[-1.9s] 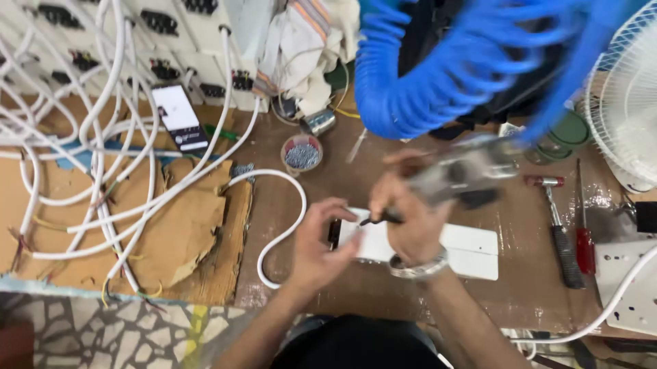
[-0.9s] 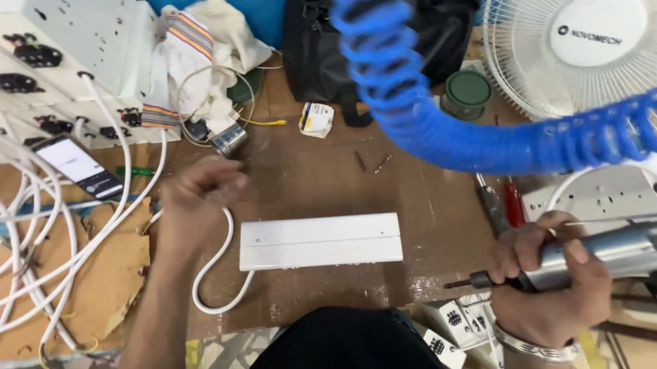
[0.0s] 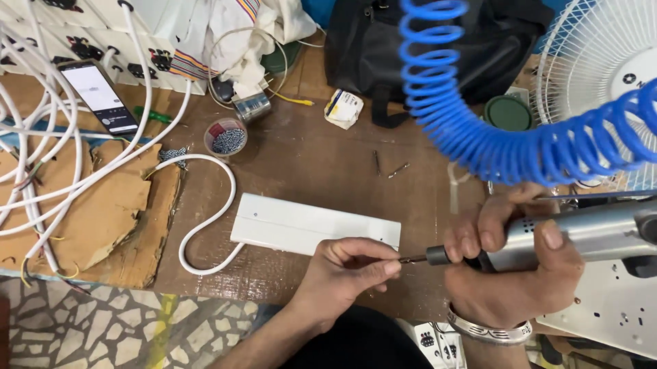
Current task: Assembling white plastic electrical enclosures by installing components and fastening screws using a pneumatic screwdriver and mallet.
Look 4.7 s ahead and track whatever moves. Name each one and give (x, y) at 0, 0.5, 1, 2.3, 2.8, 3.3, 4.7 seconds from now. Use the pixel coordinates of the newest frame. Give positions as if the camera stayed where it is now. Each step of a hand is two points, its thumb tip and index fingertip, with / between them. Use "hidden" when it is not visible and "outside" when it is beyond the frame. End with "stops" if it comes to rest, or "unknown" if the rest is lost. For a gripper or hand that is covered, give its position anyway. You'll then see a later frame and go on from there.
silver pneumatic screwdriver: (565, 236) (429, 197) (408, 196) (407, 201) (404, 201) (410, 205) (402, 209)
blue coiled air hose: (493, 154) (408, 103) (406, 100) (406, 107) (388, 96) (407, 111) (404, 106)
small metal screw: (399, 260) (375, 237) (371, 234) (370, 238) hidden hidden hidden
left hand: (390, 268)/(394, 260) (377, 245)/(368, 205) (374, 245)/(363, 201) (376, 253)/(373, 231) (376, 250)/(373, 231) (375, 272)/(373, 226) (377, 268)/(376, 225)
right hand: (559, 229)/(518, 207) (411, 213)/(411, 183) (401, 217)/(402, 186) (385, 218)/(397, 192) (388, 220)/(402, 195) (394, 221)/(406, 194) (386, 222)/(400, 192)

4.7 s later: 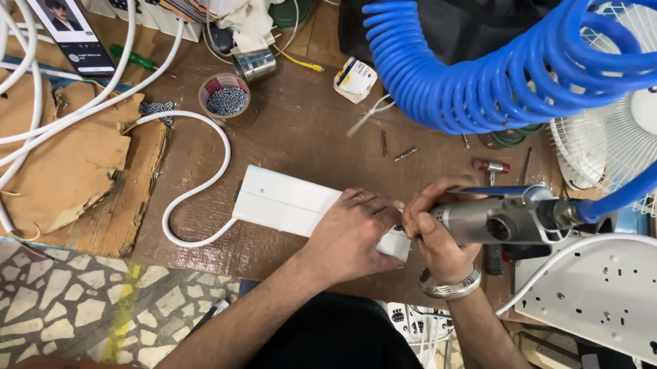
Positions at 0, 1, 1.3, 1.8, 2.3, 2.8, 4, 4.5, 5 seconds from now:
silver pneumatic screwdriver: (487, 221) (522, 195) (429, 222) (433, 229) stops
white enclosure with cable: (321, 213) (324, 207) (320, 210) (314, 262) (337, 239) (332, 233) (341, 218) (322, 242) (368, 286)
blue coiled air hose: (483, 97) (465, 77) (401, 105) (424, 103) stops
left hand: (391, 261)/(396, 218) (278, 197)/(246, 149) (256, 209)/(239, 161) (247, 244)/(256, 241) (275, 254)/(264, 199) (236, 196)/(273, 190) (284, 218)/(270, 155) (252, 185)/(239, 209) (290, 307)/(295, 246)
right hand: (421, 219)/(436, 188) (490, 202)/(502, 199) (417, 232)/(446, 210) (374, 260)/(356, 258) (403, 250)/(412, 224) (460, 250)/(409, 228) (439, 249)/(418, 215) (387, 257)/(382, 257) (442, 312)/(399, 286)

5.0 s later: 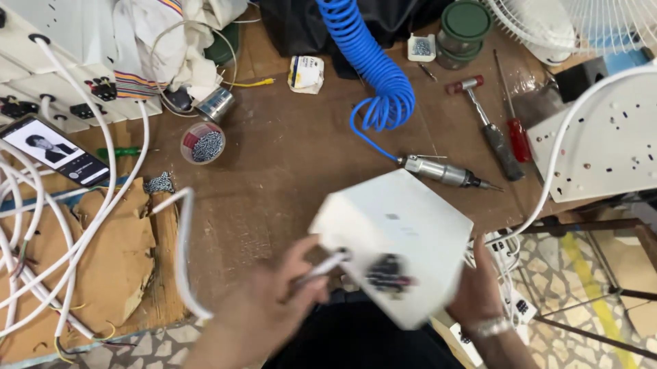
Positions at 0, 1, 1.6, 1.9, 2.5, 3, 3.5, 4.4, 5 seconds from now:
white enclosure with cable: (395, 244) (504, 229) (532, 262) (595, 322) (505, 306) (458, 259) (455, 249) (454, 255) (454, 255)
left hand: (327, 291)/(312, 241) (405, 350)/(407, 312) (425, 314)/(420, 285) (432, 324)/(421, 314) (438, 301)/(436, 295) (426, 292)/(424, 290) (416, 273)/(415, 269) (379, 289)/(375, 281) (350, 263)/(350, 253)
right hand: (477, 234)/(431, 232) (478, 271)/(451, 271) (593, 334)/(558, 338) outside (536, 317)/(521, 316) (481, 271)/(474, 273) (469, 247)/(469, 249) (479, 242)/(476, 242) (560, 287)/(560, 282)

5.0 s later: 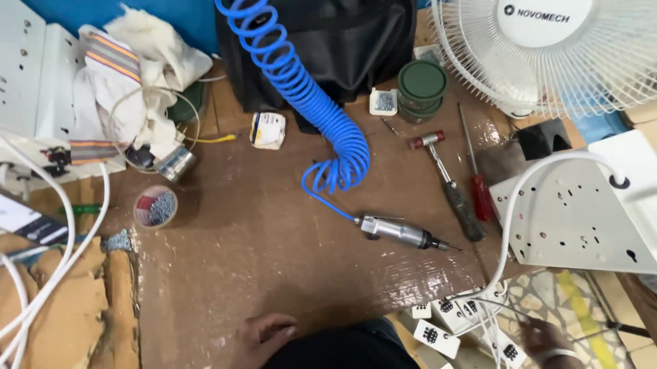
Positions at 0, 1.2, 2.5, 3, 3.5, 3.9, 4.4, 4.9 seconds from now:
white enclosure with cable: (20, 72) (20, 72) outside (6, 81) (236, 247) (274, 279) (265, 293) (267, 300)
small plastic cup of screws: (155, 207) (150, 234) (147, 219) stops
left hand: (291, 333)/(294, 320) outside outside outside (148, 279)/(174, 261) (211, 267)/(239, 273) (51, 238)/(10, 236) (76, 251)/(54, 247)
right hand: (531, 348)/(531, 342) (117, 264)/(111, 203) outside outside (193, 296)/(227, 215) (277, 299)/(226, 266) (240, 329)/(210, 278) (238, 334)/(208, 282)

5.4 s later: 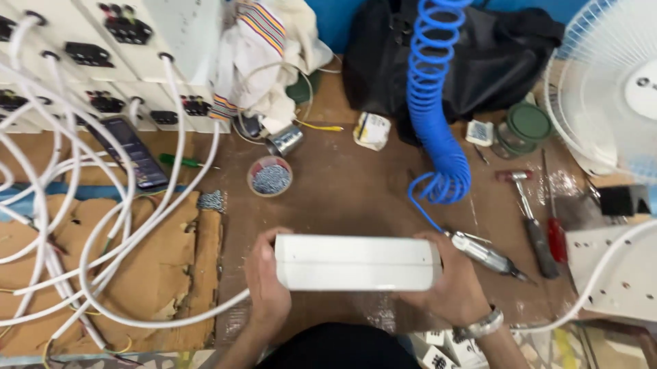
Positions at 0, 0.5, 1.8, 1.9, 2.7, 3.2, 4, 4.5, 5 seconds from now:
white enclosure with cable: (356, 263) (374, 247) (375, 248) (369, 249) (356, 248) (356, 247) (358, 246) (360, 243) (366, 233)
red-tipped mallet: (530, 219) (530, 219) (252, 293) (236, 298) (253, 301) (249, 296) (255, 295) (257, 293) (290, 278)
left hand: (264, 247)/(288, 235) (278, 225)/(305, 216) (296, 291)/(301, 282) (259, 294)/(268, 294) (248, 294)/(263, 323) (256, 289)/(264, 325) (257, 288)/(266, 321) (257, 287)/(268, 320) (299, 275)/(322, 259)
right hand: (396, 294)/(417, 234) (466, 234)/(439, 222) (384, 265)/(394, 220) (352, 271)/(366, 209) (303, 274)/(313, 216) (304, 274)/(315, 215) (306, 275)/(317, 214) (308, 273)/(319, 213) (314, 358)/(303, 316)

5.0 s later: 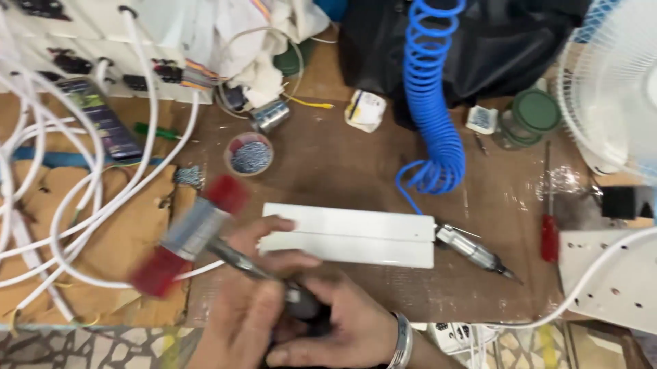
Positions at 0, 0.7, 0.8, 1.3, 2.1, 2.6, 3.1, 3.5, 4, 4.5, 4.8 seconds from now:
silver pneumatic screwdriver: (470, 249) (470, 249) (470, 249) (470, 249) (462, 230) (450, 250) (533, 255) (498, 239) (522, 200) (484, 204) (480, 210)
white enclosure with cable: (347, 235) (350, 233) (352, 232) (349, 231) (354, 231) (355, 229) (364, 235) (353, 231) stops
red-tipped mallet: (262, 277) (519, 208) (509, 216) (508, 226) (513, 212) stops
blue coiled air hose: (431, 113) (431, 113) (431, 113) (431, 113) (439, 102) (448, 113) (440, 136) (372, 140) (464, 98) (442, 128) (422, 127)
left hand: (268, 279)/(298, 258) (404, 261)/(389, 207) (407, 257)/(390, 208) (403, 257)/(388, 205) (403, 265)/(390, 208) (401, 258)/(387, 213) (397, 247)/(393, 202) (255, 156)/(250, 159) (266, 162)/(265, 154) (324, 254)/(333, 245) (325, 258)/(333, 248)
right hand: (282, 363)/(275, 316) (500, 223)/(515, 219) (497, 228)/(512, 217) (491, 238)/(499, 243) (470, 237)/(481, 229) (434, 257)/(458, 243) (570, 249)/(513, 233) (522, 242)/(483, 238) (525, 200)/(491, 195) (470, 188)/(456, 180) (454, 196)/(446, 185)

